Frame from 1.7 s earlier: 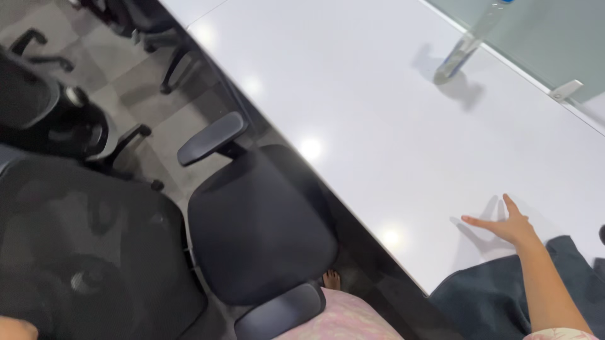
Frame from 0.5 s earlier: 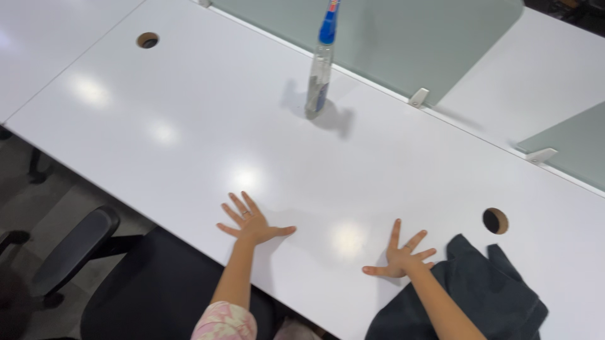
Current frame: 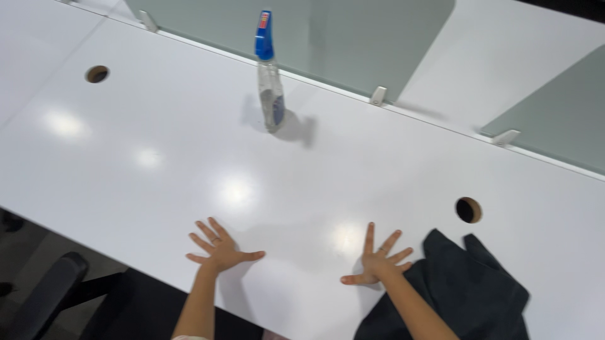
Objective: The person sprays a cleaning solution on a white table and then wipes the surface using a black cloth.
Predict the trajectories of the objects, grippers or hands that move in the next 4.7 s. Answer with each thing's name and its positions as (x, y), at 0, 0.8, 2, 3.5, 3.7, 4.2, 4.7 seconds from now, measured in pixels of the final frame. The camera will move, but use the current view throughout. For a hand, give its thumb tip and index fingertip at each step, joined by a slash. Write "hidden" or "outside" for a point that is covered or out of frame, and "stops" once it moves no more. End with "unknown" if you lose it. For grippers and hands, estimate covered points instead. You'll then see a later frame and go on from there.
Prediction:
clear spray bottle with blue trigger: (269, 80) (269, 80) (269, 80) (319, 113) (324, 122) (334, 142) (335, 151)
left hand: (263, 256)/(211, 222) (256, 257)/(197, 227) (263, 256)/(208, 224) (248, 178)/(234, 156) (250, 178)/(236, 156) (250, 177)/(236, 156) (254, 174)/(240, 152)
right hand: (340, 283)/(372, 228) (333, 281)/(362, 223) (334, 281)/(365, 225) (295, 81)/(325, 64) (298, 102)/(325, 85) (329, 127)/(345, 130) (313, 148)/(339, 128)

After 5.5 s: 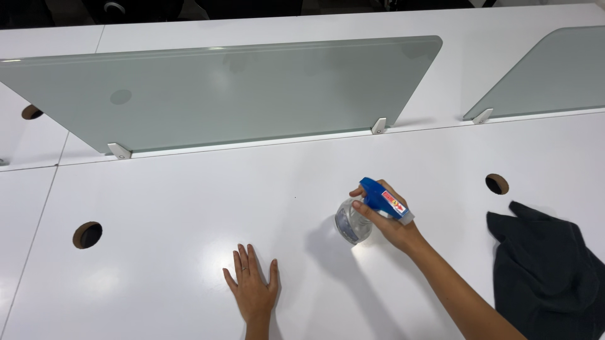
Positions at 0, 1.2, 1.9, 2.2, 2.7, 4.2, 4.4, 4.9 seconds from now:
clear spray bottle with blue trigger: (364, 212) (349, 212) (343, 212) (372, 247) (372, 264) outside (381, 328) (410, 317)
left hand: (273, 262)/(247, 246) (273, 259)/(247, 244) (270, 261)/(244, 247) (270, 258)/(244, 244) (269, 257)/(243, 243) (258, 261)/(248, 246) (261, 268)/(254, 252) (324, 302)/(300, 255)
right hand: (353, 203)/(358, 194) (351, 212)/(362, 203) (339, 202)/(340, 192) (349, 221)/(348, 212) (346, 234)/(346, 234) (353, 316)/(349, 303) (349, 298)/(351, 293) (374, 296)/(363, 277)

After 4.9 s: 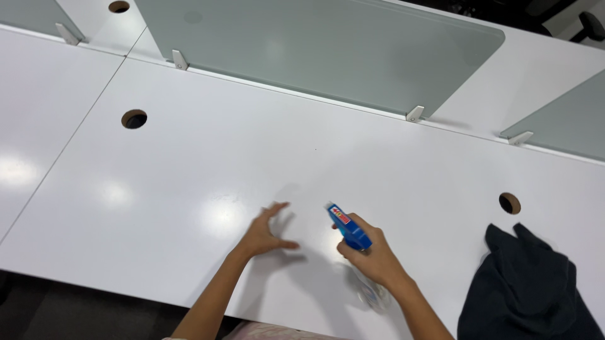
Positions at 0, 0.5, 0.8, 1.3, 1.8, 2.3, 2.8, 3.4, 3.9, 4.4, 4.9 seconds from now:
clear spray bottle with blue trigger: (361, 260) (329, 230) (206, 195) (128, 176) (146, 172) (146, 172) (146, 172) (146, 172) hidden hidden hidden
black cloth: (525, 288) (525, 288) (525, 288) (525, 288) (494, 260) (418, 233) (412, 226) (401, 190) (390, 157) (363, 127) (349, 122)
left hand: (296, 251)/(287, 208) (331, 253)/(324, 233) (235, 204)/(214, 201) (161, 194)/(131, 194) (180, 226)/(130, 232) (302, 205)/(301, 182) (301, 192)/(293, 172) (251, 148)/(237, 134) (237, 136)/(223, 127) (244, 139)/(228, 130) (249, 134)/(233, 126)
right hand: (339, 249)/(335, 232) (315, 233)/(327, 187) (322, 247)/(335, 214) (461, 250)/(485, 248) (409, 259)/(418, 246) (308, 253)/(310, 228) (336, 226)/(347, 201) (309, 208)/(311, 181) (330, 168)/(340, 146) (306, 134)/(318, 114) (274, 152)/(283, 135)

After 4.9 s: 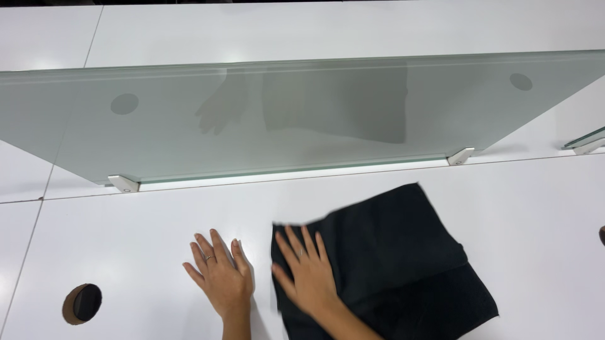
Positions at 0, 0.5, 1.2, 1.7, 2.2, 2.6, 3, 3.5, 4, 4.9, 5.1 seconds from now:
black cloth: (383, 266) (381, 266) (430, 271) (420, 254) (384, 255) (358, 258) (358, 275) (383, 277) (431, 275) (470, 306) (461, 322)
left hand: (235, 242)/(211, 232) (230, 244)/(209, 235) (228, 246)/(205, 235) (234, 241)/(213, 230) (245, 242)/(223, 232) (243, 246)/(219, 233) (243, 243)/(222, 229) (250, 237)/(227, 224) (235, 237)/(213, 224) (231, 235)/(213, 223) (229, 242)/(218, 227)
right hand: (273, 266)/(279, 233) (278, 243)/(285, 211) (386, 210)/(396, 184) (350, 204)/(363, 179) (288, 216)/(296, 187) (267, 209)/(275, 182) (266, 256)/(276, 225) (282, 305)/(289, 275) (347, 298)/(359, 265) (380, 291)/(394, 261) (366, 309)/(379, 276)

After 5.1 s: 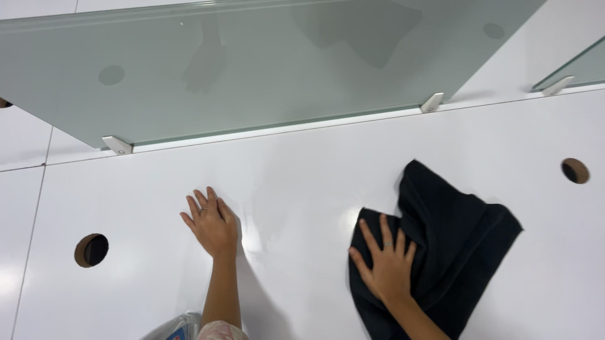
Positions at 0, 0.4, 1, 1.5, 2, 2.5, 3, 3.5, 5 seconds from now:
black cloth: (433, 250) (428, 284) (376, 301) (358, 309) (427, 323) (376, 332) outside (468, 333) outside
left hand: (220, 202)/(209, 190) (241, 240)/(230, 221) (257, 257)/(249, 235) (254, 260)/(245, 239) (247, 261)/(239, 240) (248, 261)/(239, 240) (244, 261)/(235, 242) (235, 271)/(228, 250) (234, 277)/(230, 256)
right hand: (351, 253)/(361, 224) (347, 312)/(352, 279) (274, 295)/(266, 269) (263, 270)/(262, 244) (375, 286)/(380, 260) (289, 298)/(293, 267) outside outside/(425, 305) outside/(258, 339)

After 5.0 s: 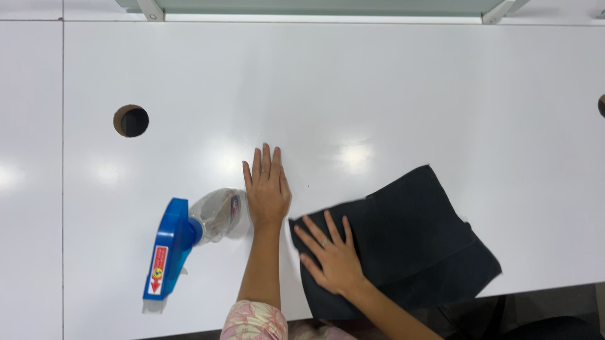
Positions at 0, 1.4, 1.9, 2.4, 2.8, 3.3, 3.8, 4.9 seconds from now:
clear spray bottle with blue trigger: (201, 227) (201, 227) (201, 227) (201, 227) (201, 227) (201, 227) (201, 227) (299, 216)
black cloth: (397, 246) (443, 234) (467, 251) (433, 195) (456, 227) (498, 236) (505, 250) (509, 292)
left hand: (279, 170)/(276, 148) (260, 175)/(258, 154) (285, 178)/(282, 157) (315, 191)/(312, 168) (315, 189)/(310, 166) (315, 202)/(313, 184) (231, 263)/(238, 253) (169, 166)/(150, 144)
right hand: (302, 257)/(298, 229) (420, 195)/(427, 169) (393, 194)/(401, 169) (337, 136)/(339, 113) (368, 265)/(358, 243) (461, 284)/(451, 258) (400, 202)/(410, 167) (261, 227)/(269, 191)

